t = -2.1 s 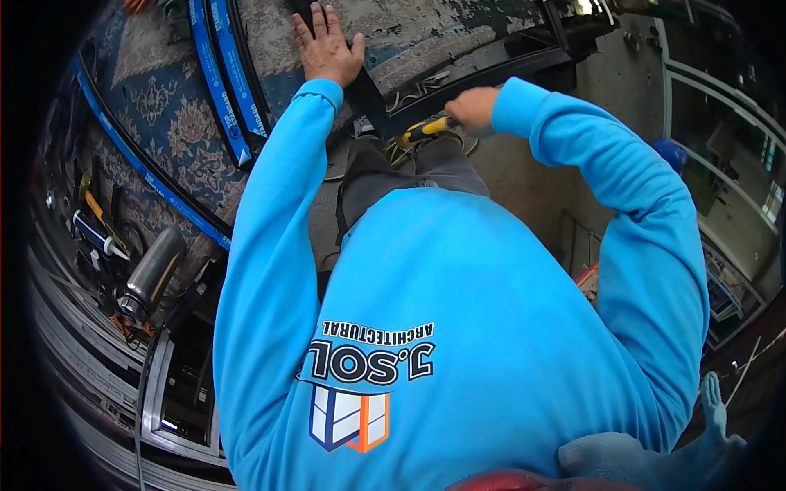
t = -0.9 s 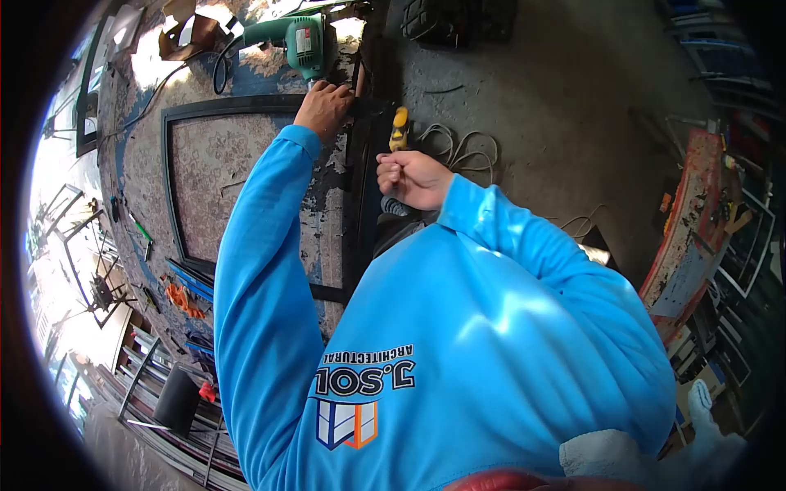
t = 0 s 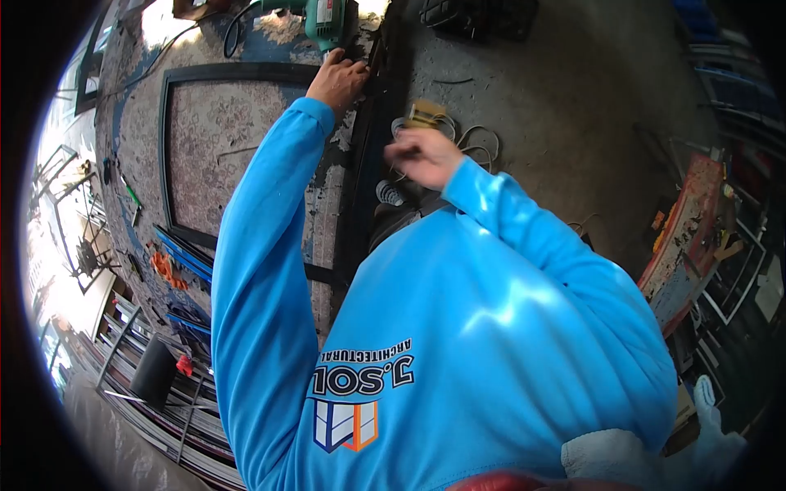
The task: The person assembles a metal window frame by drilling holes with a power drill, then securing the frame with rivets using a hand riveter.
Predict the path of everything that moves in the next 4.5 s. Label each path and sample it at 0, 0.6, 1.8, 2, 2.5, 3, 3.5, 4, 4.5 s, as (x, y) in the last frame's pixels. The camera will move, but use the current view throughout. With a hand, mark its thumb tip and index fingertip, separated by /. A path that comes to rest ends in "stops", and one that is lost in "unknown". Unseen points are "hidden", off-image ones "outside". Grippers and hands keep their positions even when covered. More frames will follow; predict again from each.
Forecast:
black metal window frame: (359, 172) (353, 235) (344, 233) (343, 232) (350, 215) (355, 191) (361, 170) (356, 161) (354, 183)
yellow-handled file: (420, 122) (466, 259) (337, 320) (363, 303) (424, 273) (493, 198) (417, 107) (472, 84) (416, 108)
left hand: (360, 90)/(369, 71) (293, 250)/(262, 243) (290, 256)/(262, 251) (287, 255)/(259, 250) (288, 249)/(261, 243) (279, 157)/(255, 141) (297, 80)/(276, 62) (291, 84)/(275, 66) (267, 258)/(241, 256)
right hand: (400, 133)/(405, 133) (467, 248)/(465, 251) (338, 320)/(340, 322) (363, 307)/(364, 309) (428, 275)/(430, 275) (487, 196)/(491, 197) (413, 112)/(419, 117) (453, 94)/(456, 90) (440, 130)/(438, 135)

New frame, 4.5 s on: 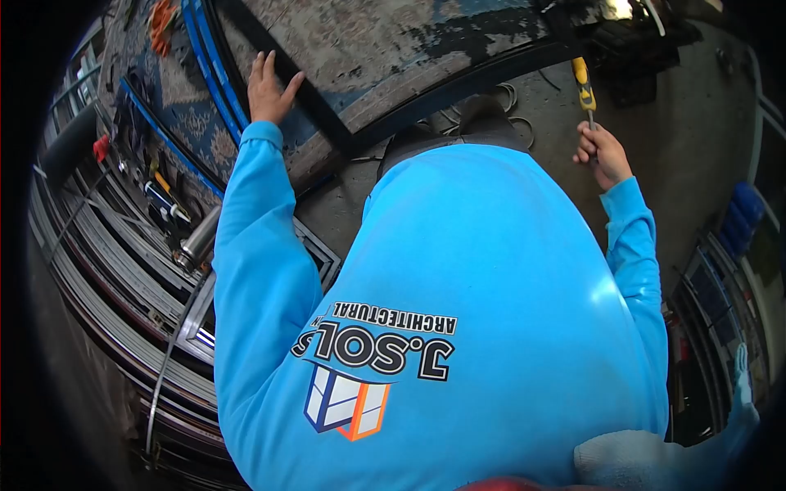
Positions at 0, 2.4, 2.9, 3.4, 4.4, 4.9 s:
black metal window frame: (461, 83) hidden hidden (397, 185) (458, 128) (444, 129)
yellow-handled file: (587, 98) hidden hidden hidden (614, 107) (562, 102)

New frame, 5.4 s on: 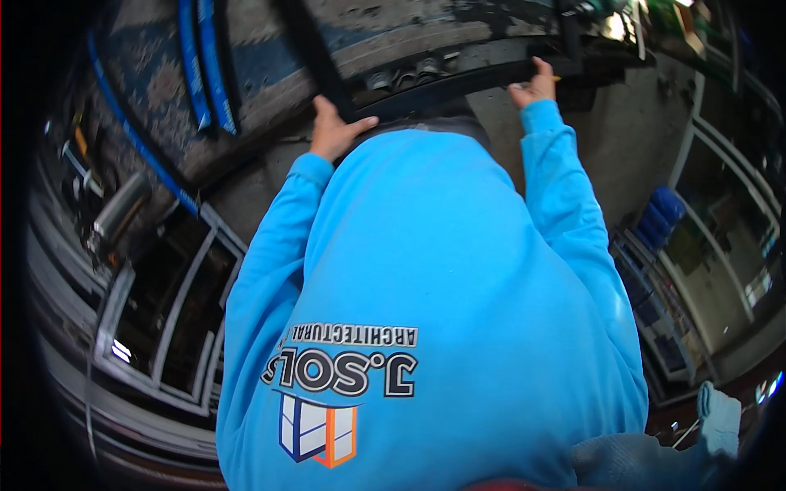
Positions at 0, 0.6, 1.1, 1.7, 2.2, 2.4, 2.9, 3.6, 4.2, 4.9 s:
black metal window frame: (461, 86) (545, 73) (556, 60) (540, 58) (545, 58) (479, 53) (450, 25) (476, 12) (459, 17) (459, 17)
yellow-handled file: (554, 80) (573, 131) (601, 89) (626, 87) (623, 74) outside outside stops
green power drill: (602, 5) (602, 5) (602, 5) (602, 5) (602, 5) (602, 5) outside outside outside (645, 15)
left hand: (374, 118)/(329, 100) (537, 56)/(548, 14) (544, 73)/(541, 49) (532, 71)/(535, 49) (541, 70)/(547, 46) (543, 65)/(549, 38) (519, 28)/(511, 9) (553, 20)/outside stops
right hand: (532, 56)/(523, 56) (565, 127)/(566, 129) (608, 91)/(616, 97) (622, 94)/(616, 92) (631, 98)/(622, 97) (594, 31)/(581, 28) (616, 18)/outside outside outside (675, 44)/outside

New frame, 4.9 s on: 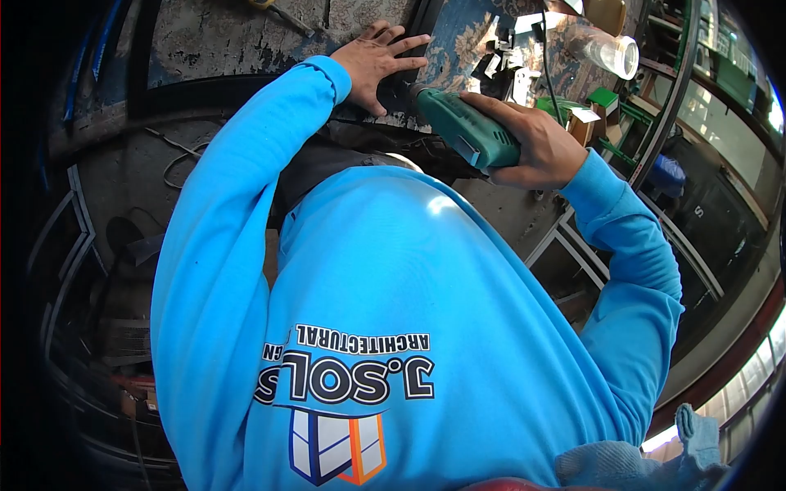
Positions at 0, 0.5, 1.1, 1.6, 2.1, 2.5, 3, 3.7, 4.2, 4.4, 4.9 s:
green power drill: (467, 126) (462, 122) (462, 130) (452, 134) (456, 121) (448, 122) (449, 121) (502, 93) (484, 73) stops
blue hand riveter: hidden hidden hidden hidden hidden hidden hidden hidden (519, 128) (506, 137) (505, 132)
left hand: (372, 107)/(425, 61) (373, 106)/(424, 62) (372, 107)/(425, 61) (374, 105)/(424, 61) (375, 105)/(425, 61) (375, 106)/(425, 60) (374, 106)/(425, 62) (378, 103)/(429, 59) (567, 43)/(568, 34) (602, 9)/(599, 6) outside
right hand: (503, 170)/(468, 94) (492, 162)/(460, 89) (496, 170)/(461, 95) (479, 165)/(453, 100) (484, 147)/(454, 94) (480, 143)/(446, 93) (481, 142)/(446, 91) (510, 135)/(520, 53) (496, 133)/(518, 117) (495, 141)/(519, 128) (488, 136)/(511, 125)

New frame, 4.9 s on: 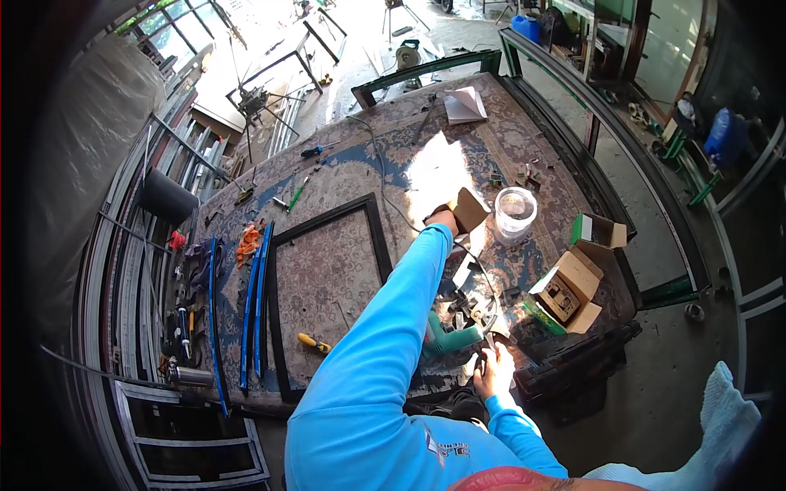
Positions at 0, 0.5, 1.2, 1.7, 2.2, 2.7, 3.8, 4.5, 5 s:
blue hand riveter: (484, 358) (490, 345) (504, 367) (507, 375) (378, 420) (365, 423) (421, 404) (417, 400) (410, 406)
small silver rivet: hidden hidden (442, 208) (391, 347) (331, 387) (348, 391) hidden hidden hidden
left hand: (450, 227)/(446, 225) (451, 228)/(449, 224) (440, 210)/(437, 206) (382, 337)/(385, 338) (325, 377)/(330, 383) (342, 381)/(347, 387) (407, 434)/(421, 428) (414, 440)/(422, 437) (398, 428)/(422, 436)
right hand: (481, 368)/(486, 350) (492, 355)/(496, 341) (519, 378)/(522, 368) (493, 386)/(500, 382) (371, 428)/(378, 426) (356, 429)/(368, 419) (405, 390)/(422, 380) (400, 397)/(413, 401) (393, 392)/(408, 402)

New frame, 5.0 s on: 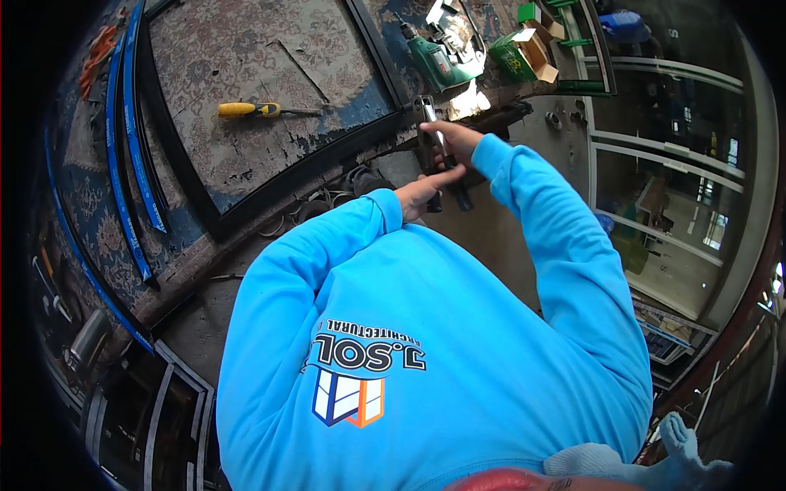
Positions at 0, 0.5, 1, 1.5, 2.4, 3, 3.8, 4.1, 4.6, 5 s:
green power drill: (436, 60) (436, 60) (436, 60) (436, 60) (438, 51) (441, 54) (463, 127) (460, 124) (448, 117) (442, 113)
blue hand riveter: (437, 141) (432, 132) (439, 138) (443, 110) (286, 88) (264, 86) stops
left hand: (457, 164)/(453, 178) (465, 191)/(451, 176) (474, 169)/(461, 174) (475, 167)/(454, 145) (327, 137)/(296, 141) (362, 97)/(351, 70) (401, 120)/(390, 91) (400, 119)/(390, 91) (401, 127)/(389, 92) unknown
right hand: (423, 124)/(424, 141) (412, 140)/(418, 143) (425, 124)/(426, 135) (425, 121)/(431, 113) (437, 79)/(434, 42) (454, 79)/(449, 35) (489, 142)/(449, 104) (486, 137)/(446, 101) (474, 126)/(432, 95) (467, 120)/(431, 92)

